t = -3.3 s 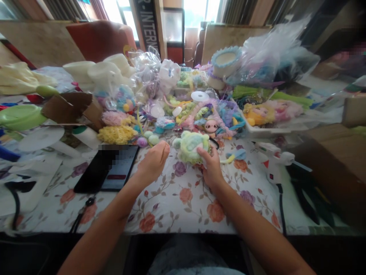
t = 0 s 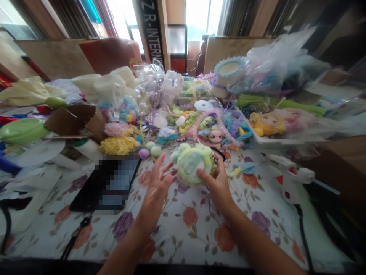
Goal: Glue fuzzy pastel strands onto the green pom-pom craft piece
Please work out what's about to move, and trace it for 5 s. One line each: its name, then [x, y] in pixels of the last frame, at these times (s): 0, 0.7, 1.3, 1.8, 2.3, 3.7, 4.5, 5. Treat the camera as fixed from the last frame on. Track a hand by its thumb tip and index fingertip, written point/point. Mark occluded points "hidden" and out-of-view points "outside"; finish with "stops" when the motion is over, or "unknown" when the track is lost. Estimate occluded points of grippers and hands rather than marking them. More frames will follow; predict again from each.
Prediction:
green fuzzy pom-pom craft piece: [193, 163] [185, 167] [186, 178] [179, 168] [180, 168] [182, 172] [185, 177] [185, 177]
yellow and blue fuzzy strand: [235, 172] [235, 172] [235, 172] [221, 166] [187, 212] [187, 215] [183, 218] [182, 218]
left hand: [168, 171]/[165, 154] [191, 170]/[182, 149] [192, 184]/[186, 158] [187, 171]/[171, 151] [184, 171]/[174, 153] [186, 173]/[180, 153] [192, 181]/[183, 157] [191, 180]/[183, 157]
right hand: [197, 167]/[207, 152] [187, 178]/[197, 153] [204, 175]/[196, 170] [218, 164]/[214, 161] [172, 214]/[167, 210] [199, 172]/[199, 168] [191, 172]/[195, 168] [192, 172]/[195, 168]

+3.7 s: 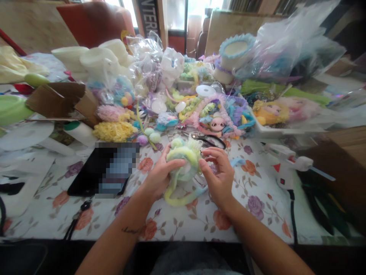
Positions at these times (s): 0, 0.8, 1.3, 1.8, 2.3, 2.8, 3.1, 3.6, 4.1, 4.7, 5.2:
green fuzzy pom-pom craft piece: [184, 159] [186, 164] [186, 164] [186, 163] [186, 163] [169, 151] [167, 149] [169, 147] [173, 149] stops
black-handled scissors: [206, 140] [206, 140] [206, 140] [206, 140] [206, 140] [204, 143] [217, 154] [217, 182] [209, 183] [209, 184] [206, 185]
left hand: [188, 160]/[180, 140] [194, 168]/[183, 145] [192, 167]/[183, 145] [193, 165]/[183, 145] [193, 166]/[184, 145] [173, 147]/[166, 132] [173, 147]/[161, 129] [175, 149]/[163, 129] [178, 152]/[168, 130] [180, 153]/[170, 132] [178, 153]/[167, 130]
right hand: [201, 159]/[201, 155] [193, 159]/[196, 155] [193, 158]/[196, 155] [193, 158]/[196, 156] [195, 157]/[198, 155] [206, 148]/[207, 146] [212, 152]/[221, 156] [229, 184]/[225, 204] [214, 186]/[213, 201] [210, 187]/[216, 203] [205, 193]/[220, 204]

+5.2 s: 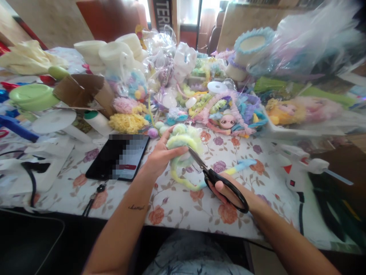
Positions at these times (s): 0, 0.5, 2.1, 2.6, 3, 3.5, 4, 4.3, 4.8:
black-handled scissors: [215, 177] [215, 178] hidden [216, 179] [220, 175] [225, 169] [223, 145] [226, 148] [226, 148]
left hand: [189, 146]/[178, 124] [190, 148]/[180, 126] [193, 153]/[186, 130] [191, 149]/[183, 125] [192, 149]/[183, 123] [191, 149]/[183, 128] [188, 149]/[178, 126] stops

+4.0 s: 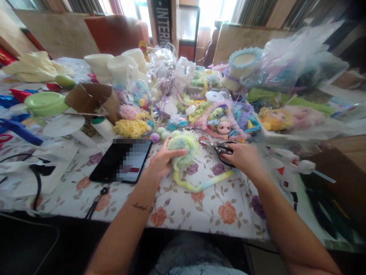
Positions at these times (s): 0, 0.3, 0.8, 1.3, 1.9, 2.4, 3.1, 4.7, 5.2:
green fuzzy pom-pom craft piece: [183, 148] [183, 148] [184, 148] [179, 146] [185, 149] [194, 155] [191, 154] [187, 151] [186, 149]
yellow and blue fuzzy strand: [199, 188] [199, 188] [200, 187] [210, 179] [228, 169] stops
left hand: [190, 151]/[180, 131] [190, 149]/[179, 132] [191, 150]/[180, 133] [181, 141]/[171, 131] [190, 150]/[179, 132] [196, 157]/[188, 139] [194, 155]/[186, 137] [191, 152]/[184, 137] unknown
right hand: [223, 153]/[225, 153] [202, 150]/[201, 147] [192, 151]/[192, 153] [230, 143]/[233, 144] [196, 163]/[192, 153] [201, 155]/[196, 154] [222, 144]/[219, 145] [198, 162]/[192, 157] [196, 163]/[189, 152]

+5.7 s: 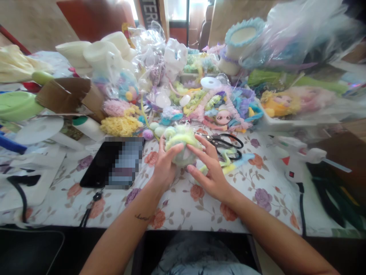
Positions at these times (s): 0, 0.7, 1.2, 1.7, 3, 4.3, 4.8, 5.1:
green fuzzy pom-pom craft piece: [182, 146] [180, 146] [173, 141] [179, 145] stops
white hot glue gun: [299, 154] [299, 154] [299, 154] hidden [227, 164] stops
right hand: [187, 166]/[183, 146] [189, 166]/[184, 150] [257, 155]/[249, 155] unknown

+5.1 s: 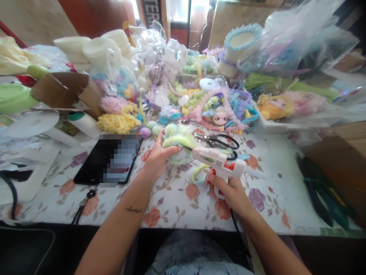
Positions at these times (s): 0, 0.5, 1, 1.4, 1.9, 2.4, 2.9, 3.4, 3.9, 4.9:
green fuzzy pom-pom craft piece: [179, 144] [178, 144] [179, 144] [178, 143] [170, 141] [174, 143] [180, 146] [184, 151] [187, 154] [189, 157]
white hot glue gun: [221, 163] [221, 163] [222, 163] [222, 163] [243, 159] [290, 149] [294, 151] stops
left hand: [183, 147]/[173, 124] [183, 146]/[173, 124] [183, 147]/[173, 125] [183, 146]/[172, 124] [176, 140]/[163, 124] [180, 142]/[171, 128] [184, 148]/[174, 129] [190, 152]/[179, 132] [193, 154]/[183, 135] [195, 161]/[188, 138]
right hand: [204, 174]/[209, 183] [205, 175]/[209, 184] [205, 174]/[209, 183] [205, 174]/[208, 181] [227, 170]/[222, 171] [277, 154]/[278, 160] [270, 164]/[268, 168] [193, 149]/[194, 143] [195, 154]/[195, 147] [195, 154]/[203, 156]

